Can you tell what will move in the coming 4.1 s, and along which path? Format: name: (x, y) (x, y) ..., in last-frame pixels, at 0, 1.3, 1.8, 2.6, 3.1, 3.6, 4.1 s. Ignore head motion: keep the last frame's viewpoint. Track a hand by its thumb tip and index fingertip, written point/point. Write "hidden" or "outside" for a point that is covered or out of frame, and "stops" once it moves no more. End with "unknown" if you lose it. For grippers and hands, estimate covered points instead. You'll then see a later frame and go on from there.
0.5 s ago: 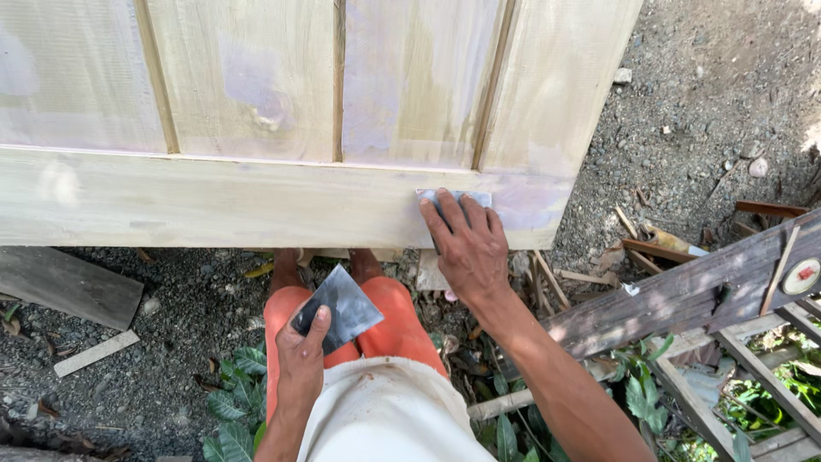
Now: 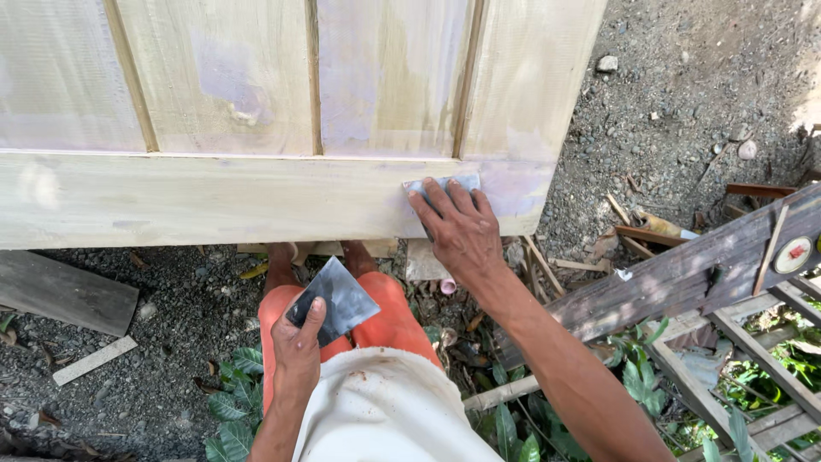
square metal putty scraper: (333, 302) (336, 303) (315, 322) (347, 285) (459, 353) (443, 392) (296, 420)
square metal putty scraper: (443, 195) (478, 193) (399, 173) (446, 251) (484, 314) (483, 415) (430, 397)
left hand: (322, 299)/(329, 304) (319, 298)/(327, 290) (294, 316)/(302, 300) (338, 276)/(344, 261) (447, 329)/(455, 310) (434, 358)/(446, 336) (251, 426)/(280, 397)
right hand: (439, 215)/(418, 191) (476, 202)/(467, 170) (397, 176)/(399, 160) (403, 319)/(397, 286) (509, 272)/(471, 273) (499, 391)/(461, 343) (418, 391)/(449, 353)

